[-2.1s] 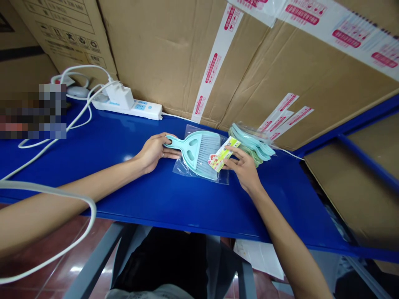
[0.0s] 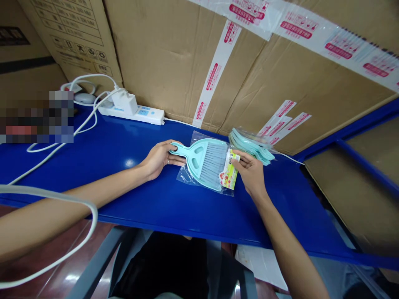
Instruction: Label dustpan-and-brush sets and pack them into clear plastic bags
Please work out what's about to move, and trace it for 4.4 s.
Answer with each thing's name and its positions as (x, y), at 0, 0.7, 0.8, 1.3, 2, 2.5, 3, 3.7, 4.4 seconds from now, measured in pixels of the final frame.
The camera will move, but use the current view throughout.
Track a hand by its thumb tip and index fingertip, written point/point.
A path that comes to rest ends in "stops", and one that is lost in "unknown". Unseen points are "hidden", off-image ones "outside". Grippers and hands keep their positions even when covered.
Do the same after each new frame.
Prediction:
yellow-green label card: (230, 169) (227, 171) (226, 172) (231, 172) (224, 172) (223, 179) (228, 173) (220, 172) (219, 166)
right hand: (228, 159)/(231, 152) (226, 161)/(226, 153) (225, 162)/(224, 155) (223, 161)/(226, 160) (231, 158)/(230, 152) (226, 162)/(224, 161) (230, 160)/(229, 154) (226, 164)/(227, 157) (225, 164)/(232, 157)

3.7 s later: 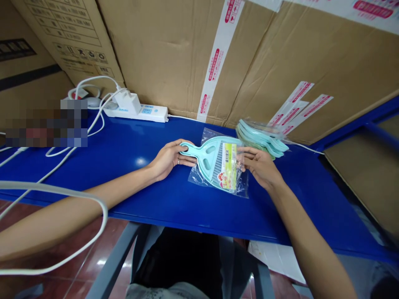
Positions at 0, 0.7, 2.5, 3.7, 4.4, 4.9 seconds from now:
light blue dustpan-and-brush set in clear bag: (215, 162) (213, 158) (292, 128) (266, 129) stops
yellow-green label card: (228, 167) (227, 161) (290, 117) hidden hidden hidden
left hand: (190, 148)/(194, 145) (188, 148)/(192, 143) (196, 147)/(202, 145) (199, 153)/(202, 150) (191, 146)/(198, 148) (190, 147)/(196, 148)
right hand: (235, 158)/(236, 151) (233, 158)/(240, 150) (299, 114)/(295, 109) (256, 155)/(276, 136) (228, 156)/(224, 155) (235, 158)/(229, 157)

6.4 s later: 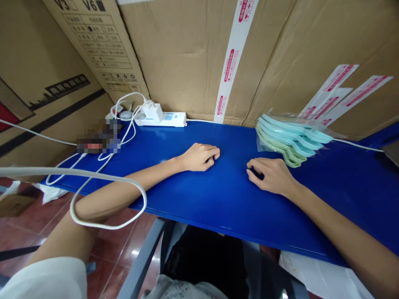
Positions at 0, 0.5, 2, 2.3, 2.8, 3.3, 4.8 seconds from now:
stack of bagged light blue dustpan sets: (291, 134) (291, 134) (291, 134) (287, 132) (298, 112) hidden (255, 149)
left hand: (210, 158)/(215, 159) (215, 159)/(208, 163) (215, 159)/(207, 164) (215, 160)/(207, 164) (216, 159)/(209, 163) (208, 142)/(214, 135) (215, 154)/(218, 141)
right hand: (249, 167)/(250, 169) (252, 163)/(264, 171) (296, 141)/(313, 128) (291, 142)/(308, 135) (314, 133)/(331, 140) unknown

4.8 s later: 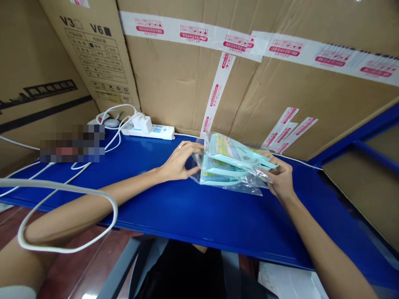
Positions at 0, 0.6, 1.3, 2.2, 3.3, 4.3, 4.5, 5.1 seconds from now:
stack of bagged light blue dustpan sets: (232, 164) (229, 166) (228, 168) (227, 167) (225, 170) (226, 172) (225, 174) (235, 164)
bunch of yellow-green label cards: hidden hidden hidden hidden (196, 171) (193, 176) (192, 179) (207, 156)
left hand: (200, 166)/(203, 155) (199, 169)/(205, 162) (200, 175)/(204, 169) (207, 173)/(207, 161) (195, 158)/(204, 150) (200, 158)/(208, 156) (199, 160)/(212, 157) (192, 168)/(206, 153)
right hand: (255, 168)/(267, 173) (251, 171)/(264, 174) (252, 172)/(262, 174) (252, 172)/(264, 174) (251, 173)/(263, 174) (250, 174)/(262, 175) (249, 176)/(262, 176) (260, 168)/(273, 170)

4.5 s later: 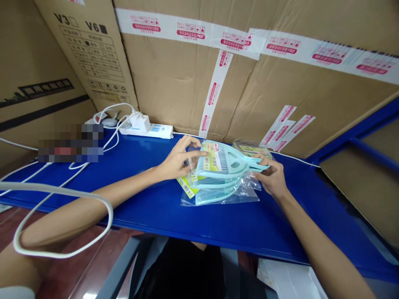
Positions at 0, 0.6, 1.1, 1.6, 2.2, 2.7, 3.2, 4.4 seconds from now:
stack of bagged light blue dustpan sets: (223, 172) (233, 162) (234, 164) (233, 165) (239, 145) (210, 155) stops
bunch of yellow-green label cards: (191, 177) (207, 155) (207, 157) (198, 164) (180, 185) (190, 184) (217, 182) (211, 184)
left hand: (198, 158)/(211, 155) (190, 166)/(205, 151) (198, 165)/(208, 158) (199, 162)/(203, 164) (171, 189)/(189, 176) (184, 184)/(189, 179) (208, 181)/(209, 179) (197, 181)/(206, 178)
right hand: (248, 173)/(260, 173) (259, 166)/(272, 167) (260, 166)/(271, 167) (259, 166)/(271, 167) (256, 157)/(271, 167) (230, 168)/(236, 171) (220, 194)/(216, 178) (223, 187)/(212, 179)

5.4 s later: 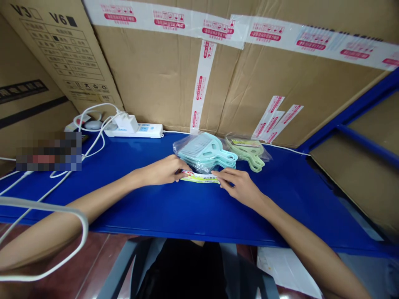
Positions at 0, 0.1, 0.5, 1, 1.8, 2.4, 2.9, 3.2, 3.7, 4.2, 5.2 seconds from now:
stack of bagged light blue dustpan sets: (203, 152) (203, 152) (203, 152) (203, 152) (203, 152) (203, 152) (203, 151) (202, 151) (198, 153) (200, 154) (195, 159)
bunch of yellow-green label cards: (200, 177) (200, 177) (204, 183) (212, 189) (277, 205) (273, 213) (273, 213) hidden hidden hidden hidden
left hand: (188, 175)/(191, 179) (188, 174)/(189, 180) (192, 184)/(187, 185) (196, 188)/(194, 192) (199, 178)/(198, 184) (198, 182)/(208, 175) (200, 176)/(208, 174) (201, 173)/(207, 169) (193, 164)/(194, 167) (194, 172)/(199, 171) (177, 166)/(178, 160)
right hand: (219, 177)/(209, 173) (219, 178)/(209, 174) (214, 187)/(209, 179) (209, 197)/(209, 192) (264, 195)/(273, 191) (236, 152)/(227, 145) unknown

